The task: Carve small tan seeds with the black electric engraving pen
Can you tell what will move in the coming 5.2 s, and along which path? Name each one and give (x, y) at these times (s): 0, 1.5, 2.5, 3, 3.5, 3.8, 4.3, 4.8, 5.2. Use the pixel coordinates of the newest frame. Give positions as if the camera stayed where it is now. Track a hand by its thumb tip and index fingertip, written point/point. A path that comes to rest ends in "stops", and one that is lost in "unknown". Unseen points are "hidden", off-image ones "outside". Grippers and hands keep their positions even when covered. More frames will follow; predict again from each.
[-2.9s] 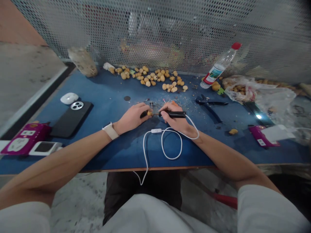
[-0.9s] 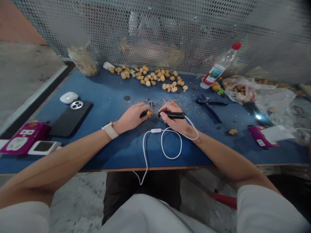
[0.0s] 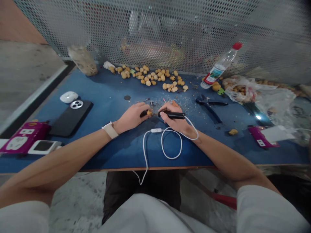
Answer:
black electric engraving pen: (173, 115) (175, 111) (176, 104) (171, 107) (171, 107) (171, 107) (171, 107) (171, 107) hidden
small tan seed: (149, 113) (154, 136) (151, 135) (153, 118) (151, 112) (148, 109) (148, 108) (146, 104) (146, 102)
dark blue cutting pliers: (205, 102) (205, 102) (205, 102) (205, 102) (207, 101) (208, 90) (201, 85) (188, 88) (167, 101)
left hand: (148, 115)/(150, 114) (157, 139)/(160, 138) (153, 139)/(153, 138) (155, 122)/(155, 119) (151, 114)/(152, 112) (148, 111)/(150, 109) (147, 111)/(150, 108) (146, 108)/(148, 105) (148, 105)/(144, 101)
right hand: (156, 112)/(159, 114) (159, 106)/(162, 108) (165, 104)/(166, 98) (185, 101)/(185, 91) (198, 102)/(205, 102) (200, 93)/(201, 93) (191, 85)/(188, 93) (175, 95)/(178, 92) (157, 111)/(161, 100)

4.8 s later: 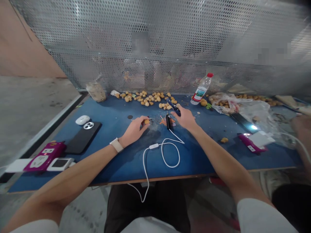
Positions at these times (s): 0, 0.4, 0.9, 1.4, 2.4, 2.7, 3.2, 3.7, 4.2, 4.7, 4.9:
small tan seed: (147, 122) (146, 120) (147, 125) (152, 124) (154, 121) (154, 120) (154, 121) hidden hidden hidden hidden
dark blue cutting pliers: (175, 109) (160, 119) (157, 126) stops
left hand: (147, 125)/(149, 122) (149, 122)/(145, 119) (154, 126)/(146, 127) (154, 128)/(146, 127) (155, 128)/(153, 125) (151, 123)/(156, 119) (151, 123)/(156, 121) (152, 125)/(152, 123) stops
right hand: (171, 112)/(173, 110) (156, 127)/(159, 117) (153, 133)/(155, 122) (156, 133)/(156, 123) (156, 131)/(158, 120) (157, 129)/(159, 120) (158, 128)/(158, 120) (158, 129)/(158, 120) (159, 130)/(158, 122) (158, 131)/(158, 125) (159, 130)/(159, 124)

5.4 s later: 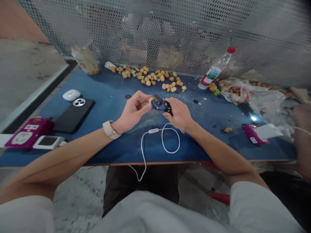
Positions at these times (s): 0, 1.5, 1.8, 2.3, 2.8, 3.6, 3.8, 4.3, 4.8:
small tan seed: (151, 100) hidden (153, 100) (156, 106) (156, 108) (157, 109) (157, 109) (156, 110) (157, 113)
dark blue cutting pliers: (164, 106) (163, 107) (165, 106) (165, 109) (165, 110) stops
left hand: (154, 105)/(149, 103) (157, 109)/(154, 104) (155, 105)/(152, 99) (153, 106)/(154, 107) (155, 106)/(155, 111) (157, 106)/(154, 112) (157, 105)/(154, 112) (158, 104)/(153, 109) (158, 107)/(156, 109)
right hand: (161, 112)/(160, 103) (157, 113)/(160, 105) (158, 112)/(160, 102) (158, 117)/(159, 104) (160, 121)/(159, 105) (159, 120)/(161, 104) (160, 119)/(162, 103) (161, 120)/(162, 104) (163, 123)/(160, 103)

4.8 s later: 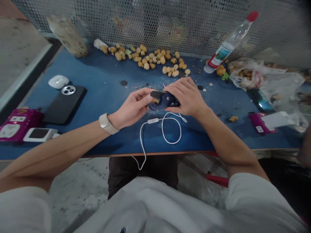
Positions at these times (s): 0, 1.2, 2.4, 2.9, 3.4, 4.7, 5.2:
right hand: (163, 113)/(160, 90) (161, 109)/(161, 89) (162, 109)/(160, 90) (163, 111)/(162, 93) (164, 112)/(160, 88) (163, 109)/(161, 90) (163, 104)/(165, 89)

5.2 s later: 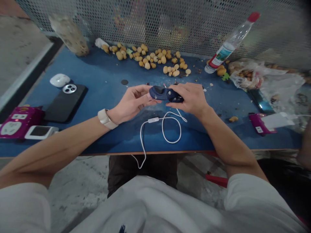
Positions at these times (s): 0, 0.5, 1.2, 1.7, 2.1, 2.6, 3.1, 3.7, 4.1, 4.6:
small tan seed: (156, 94) (155, 93) (156, 97) (157, 98) (157, 98) (156, 99) (154, 100) (156, 101) (156, 100) hidden
left hand: (157, 92)/(154, 92) (156, 89)/(154, 96) (154, 92)/(152, 101) (156, 93)/(152, 101) (155, 94)/(151, 101) (156, 89)/(147, 98) (156, 89)/(152, 99) (159, 93)/(155, 101) (157, 92)/(152, 100) (155, 87)/(149, 100)
right hand: (163, 104)/(165, 89) (162, 107)/(162, 89) (162, 111)/(160, 92) (162, 111)/(160, 90) (163, 112)/(161, 90) (161, 110)/(162, 92) (160, 112)/(158, 91) (162, 113)/(159, 90) (162, 113)/(159, 90) (163, 111)/(161, 91)

